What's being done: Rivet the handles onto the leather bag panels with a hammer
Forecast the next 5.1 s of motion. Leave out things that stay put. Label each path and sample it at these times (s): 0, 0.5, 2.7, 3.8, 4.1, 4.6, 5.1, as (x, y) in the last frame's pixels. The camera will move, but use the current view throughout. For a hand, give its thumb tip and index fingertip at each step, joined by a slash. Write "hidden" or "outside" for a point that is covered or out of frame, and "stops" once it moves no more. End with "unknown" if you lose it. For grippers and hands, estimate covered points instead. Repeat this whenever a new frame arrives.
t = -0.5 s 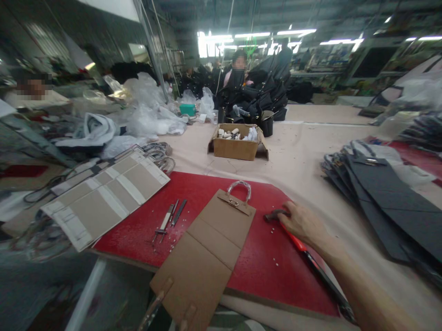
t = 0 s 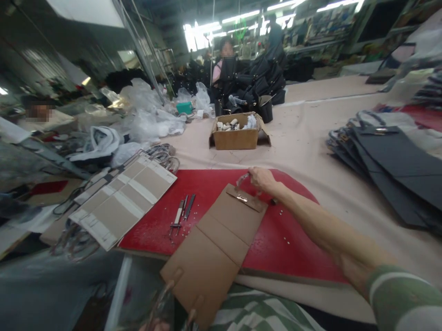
brown leather bag panel with handles: (218, 246) (225, 188) (235, 200) (238, 203) stops
right hand: (253, 176)/(250, 176) (291, 236)/(293, 243) unknown

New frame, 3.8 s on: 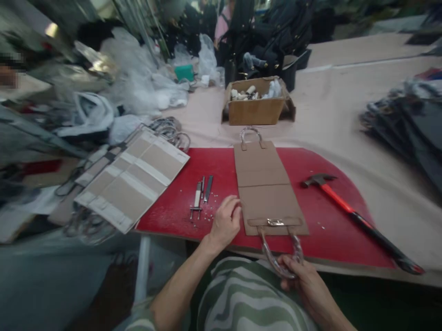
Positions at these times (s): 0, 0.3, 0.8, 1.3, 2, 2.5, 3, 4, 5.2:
brown leather bag panel with handles: (266, 186) (265, 184) (269, 186) (267, 187) (270, 193) (271, 196) (271, 192) (263, 187) (262, 189)
two-pronged metal punch: (197, 201) (197, 201) (195, 195) (209, 200) (244, 209) (243, 210) (242, 207) (235, 209) (238, 209)
left hand: (234, 206)/(239, 200) (194, 195)/(190, 194) (198, 203)/(193, 203) (218, 202)/(211, 200) (253, 215)/(250, 210) (256, 216)/(249, 212) (255, 212)/(248, 208) (249, 215)/(245, 210) (248, 215)/(247, 211)
right hand: (281, 253)/(277, 262) (284, 253)/(279, 260) (285, 254)/(280, 259) (293, 261)/(288, 264) (313, 273)/(294, 251) (295, 258)/(281, 257) (273, 235)/(267, 231) (264, 229)/(256, 216) (263, 238)/(260, 247)

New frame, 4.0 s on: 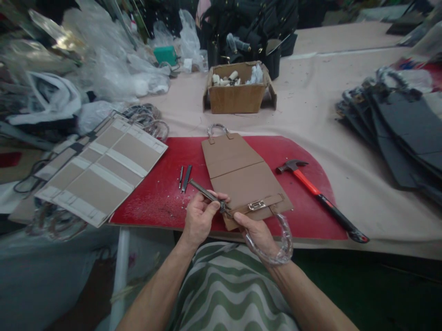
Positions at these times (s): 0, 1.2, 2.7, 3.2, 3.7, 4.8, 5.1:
claw hammer with red and black handle: (317, 194) (317, 194) (317, 194) (317, 194) (321, 193) (310, 196) (306, 198)
two-pronged metal punch: (207, 195) (211, 196) hidden (227, 198) stops
right hand: (236, 213)/(231, 202) (234, 221)/(232, 230) unknown

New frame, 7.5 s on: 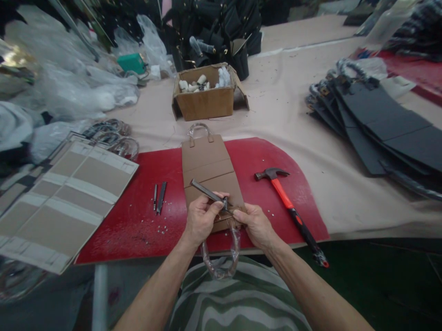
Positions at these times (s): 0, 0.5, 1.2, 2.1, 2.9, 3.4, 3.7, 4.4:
claw hammer with red and black handle: (290, 209) (290, 209) (290, 209) (290, 209) (299, 227) (302, 238) (292, 243) (280, 202)
two-pronged metal punch: (210, 194) (213, 196) (213, 200) (223, 201) (235, 204) stops
left hand: (222, 201)/(224, 197) (224, 204)/(226, 199) (224, 208)/(227, 203) (230, 210)/(233, 205) (235, 216)/(240, 213) stops
right hand: (234, 213)/(237, 218) (236, 221)/(234, 220) (238, 229)/(235, 226) (240, 229)/(236, 225) (284, 216)/(284, 211) (301, 230)/(312, 238) (306, 241)/(315, 250) (251, 204)/(250, 191)

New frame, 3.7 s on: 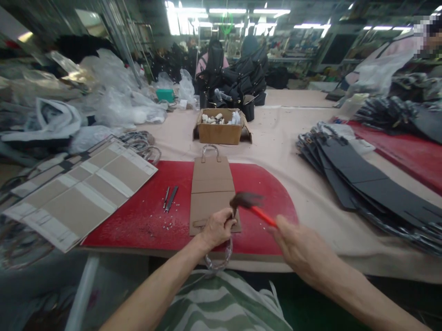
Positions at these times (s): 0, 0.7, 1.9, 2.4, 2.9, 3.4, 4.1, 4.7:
two-pronged metal punch: (233, 213) (235, 212) (142, 199) stops
dark metal punch rod: (171, 199) (171, 199) (171, 199) (171, 199) (171, 199) (171, 199) (172, 192) (188, 202)
left hand: (232, 221)/(236, 219) (235, 220)/(237, 218) (205, 224)/(204, 223) (199, 225)/(203, 228) (195, 231)/(205, 229) (169, 206)/(174, 203) (173, 198)/(169, 201) (191, 203)/(188, 205)
right hand: (281, 222)/(287, 233) (246, 213)/(247, 203) (232, 222)/(225, 218) (232, 221)/(225, 224) (234, 225)/(226, 231) (224, 225)/(221, 221) (224, 225)/(221, 222) (229, 232)/(223, 228)

